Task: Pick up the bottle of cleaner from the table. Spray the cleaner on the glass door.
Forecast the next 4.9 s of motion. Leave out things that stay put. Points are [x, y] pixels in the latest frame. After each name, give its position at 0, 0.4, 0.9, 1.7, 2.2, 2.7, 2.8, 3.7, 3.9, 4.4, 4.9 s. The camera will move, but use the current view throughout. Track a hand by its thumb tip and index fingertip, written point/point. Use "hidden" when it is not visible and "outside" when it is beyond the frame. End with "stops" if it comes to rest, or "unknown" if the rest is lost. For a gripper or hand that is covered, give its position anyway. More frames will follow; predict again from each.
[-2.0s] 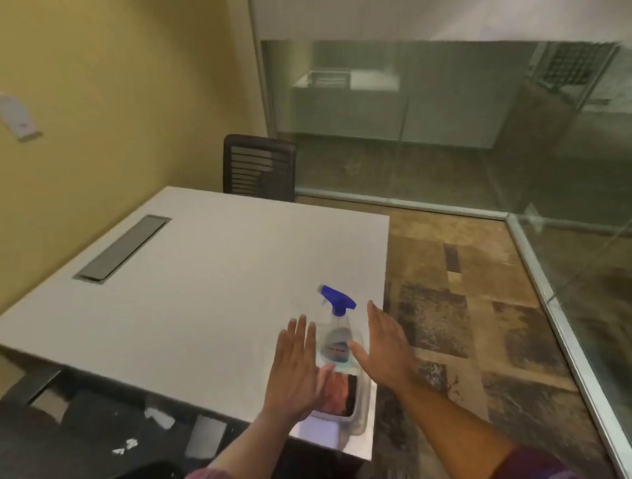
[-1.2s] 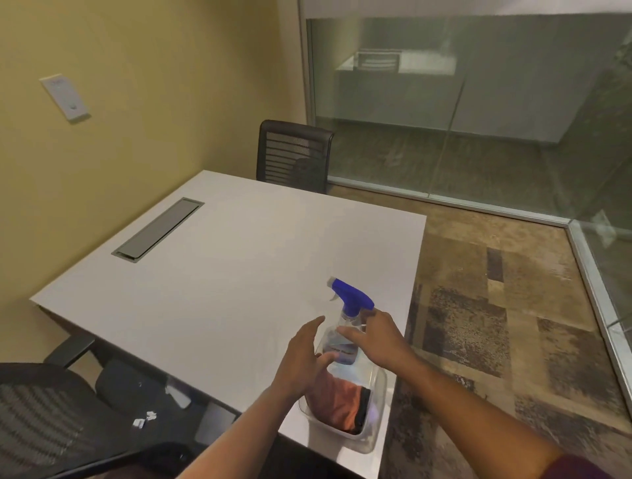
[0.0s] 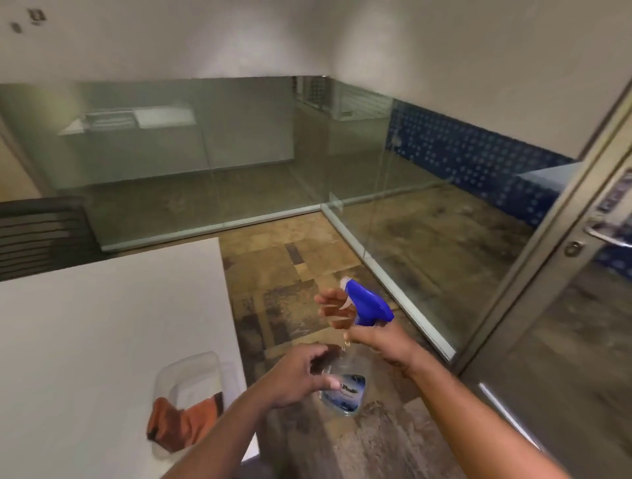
clear spray bottle with blue trigger head: [353, 356] [536, 321] outside outside outside outside outside outside outside outside outside
left hand: [338, 384]/[340, 361] [480, 340]/[477, 304] outside outside outside outside outside outside outside outside outside
right hand: [349, 334]/[332, 294] [518, 300]/[506, 276] outside outside outside outside outside outside outside outside outside

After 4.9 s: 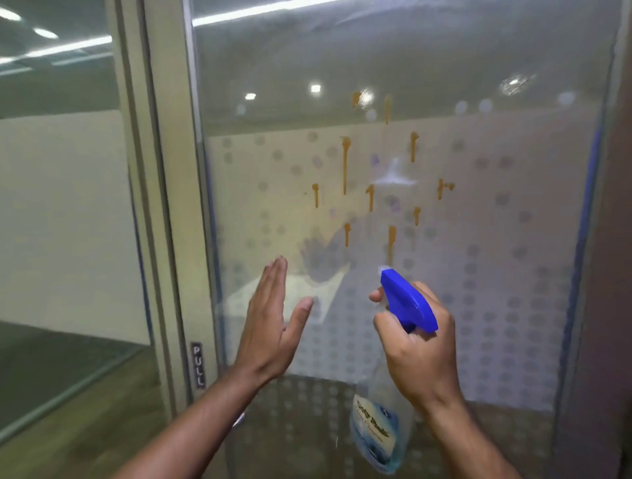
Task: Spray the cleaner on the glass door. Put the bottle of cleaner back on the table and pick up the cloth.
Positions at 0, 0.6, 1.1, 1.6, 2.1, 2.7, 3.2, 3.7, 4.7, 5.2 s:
clear spray bottle with blue trigger head: [387, 380] outside hidden hidden hidden hidden hidden hidden hidden hidden
left hand: [308, 301]/[282, 260] outside outside unknown
right hand: [378, 318]/[368, 311] [176, 457]/[163, 448] unknown

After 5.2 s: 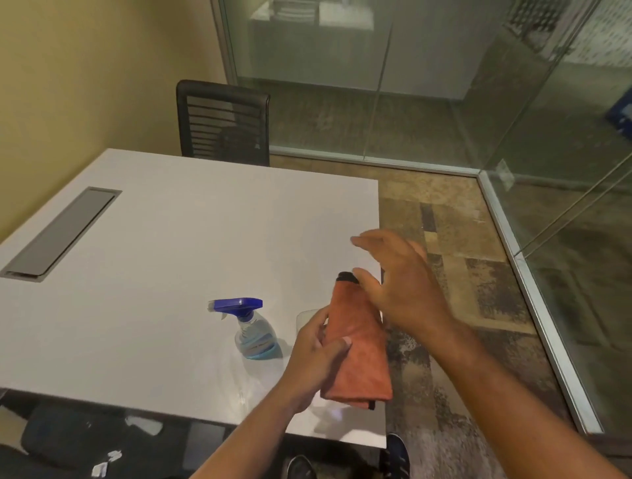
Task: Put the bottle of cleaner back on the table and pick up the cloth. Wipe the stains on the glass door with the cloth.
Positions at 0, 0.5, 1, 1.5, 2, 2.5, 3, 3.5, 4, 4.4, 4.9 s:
orange cloth with black trim: [357, 343] [387, 341] [553, 384] outside hidden hidden hidden hidden hidden hidden hidden
left hand: [352, 334]/[344, 305] [386, 366]/[396, 317] [534, 323]/[545, 351] outside unknown
right hand: [363, 273]/[355, 246] [373, 320]/[397, 278] [599, 356]/[580, 336] outside unknown

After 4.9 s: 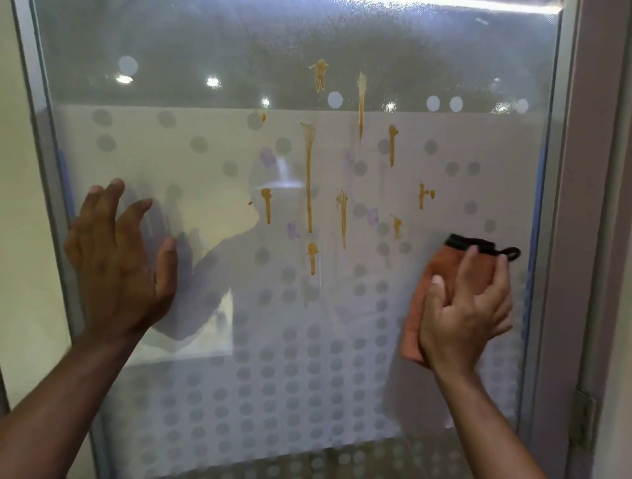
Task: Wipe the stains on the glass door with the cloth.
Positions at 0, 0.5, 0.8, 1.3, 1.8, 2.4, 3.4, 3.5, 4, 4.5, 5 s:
orange cloth with black trim: [449, 299] [372, 290] [321, 295] [428, 260] [348, 276] [349, 257] [334, 264] [338, 264] [415, 241] [329, 271] [482, 221]
left hand: [164, 237]/[137, 204] [170, 238]/[144, 202] [180, 241]/[150, 199] [206, 246]/[174, 196] [204, 247]/[176, 196] [208, 248]/[178, 196] [208, 248]/[177, 196] [207, 248]/[178, 197] [205, 249]/[177, 199] [206, 251]/[177, 199] [206, 254]/[176, 202]
right hand: [435, 281]/[473, 249] [330, 287]/[354, 242] [296, 300]/[281, 262] [409, 241]/[448, 207] [323, 282]/[326, 238] [318, 250]/[337, 206] [311, 264]/[308, 225] [317, 258]/[316, 220] [403, 225]/[435, 182] [320, 259]/[302, 227] [485, 190]/[516, 160]

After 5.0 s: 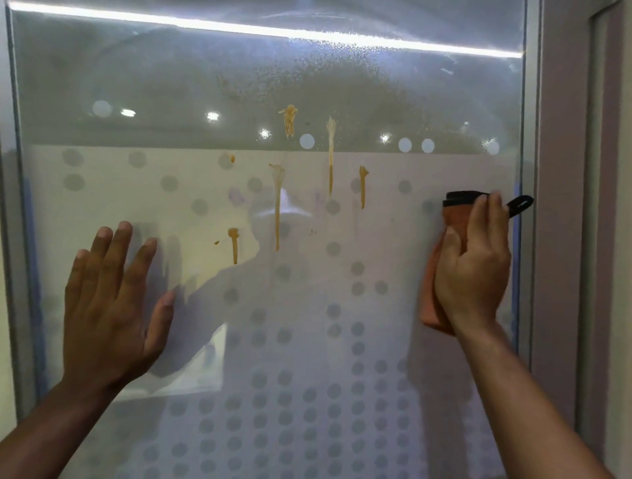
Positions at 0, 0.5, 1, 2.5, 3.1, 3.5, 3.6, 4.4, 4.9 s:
orange cloth with black trim: [458, 262] [327, 311] [378, 297] [289, 273] [388, 242] [422, 214] [372, 221] [422, 211] [265, 213]
left hand: [170, 295]/[141, 241] [162, 288]/[140, 239] [168, 290]/[143, 237] [121, 247]/[81, 192] [173, 234]/[138, 174] [176, 235]/[140, 176] [175, 235]/[139, 176] [173, 234]/[139, 177] [158, 228]/[126, 172]
right hand: [458, 231]/[488, 201] [316, 304]/[297, 264] [371, 279]/[396, 243] [269, 259]/[272, 214] [387, 217]/[386, 181] [404, 192]/[424, 151] [353, 204]/[363, 158] [419, 182]/[444, 147] [234, 202]/[235, 150]

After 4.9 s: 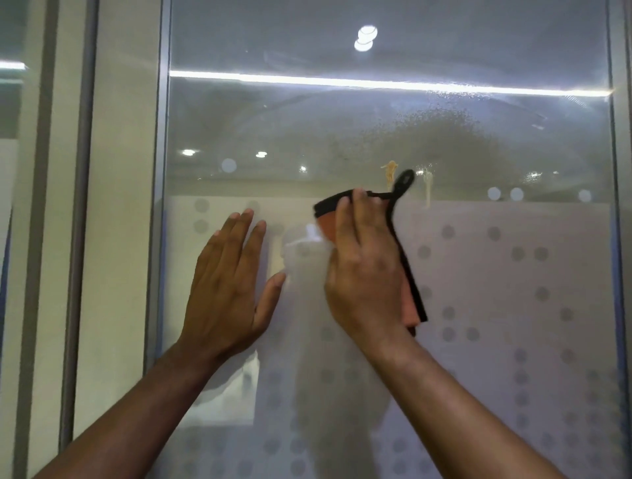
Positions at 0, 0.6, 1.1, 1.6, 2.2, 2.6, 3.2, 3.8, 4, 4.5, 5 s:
orange cloth with black trim: [370, 259] [335, 272] [320, 174] [282, 315] [443, 303] [562, 262] [464, 216] [489, 181] [409, 175] [400, 238] [532, 194]
left hand: [276, 270]/[251, 220] [242, 268]/[217, 216] [239, 268]/[215, 214] [179, 261]/[177, 210] [258, 272]/[236, 222] [263, 272]/[237, 221] [267, 272]/[241, 221] [269, 270]/[241, 221] [268, 270]/[242, 221] [243, 253]/[212, 206] [238, 254]/[208, 211]
right hand: [342, 248]/[345, 202] [324, 251]/[303, 207] [292, 159]/[289, 116] [259, 325]/[225, 303] [438, 285]/[433, 248] [562, 229]/[594, 200] [457, 188]/[468, 146] [476, 146]/[488, 120] [382, 153]/[384, 117] [386, 225]/[364, 194] [532, 155]/[564, 127]

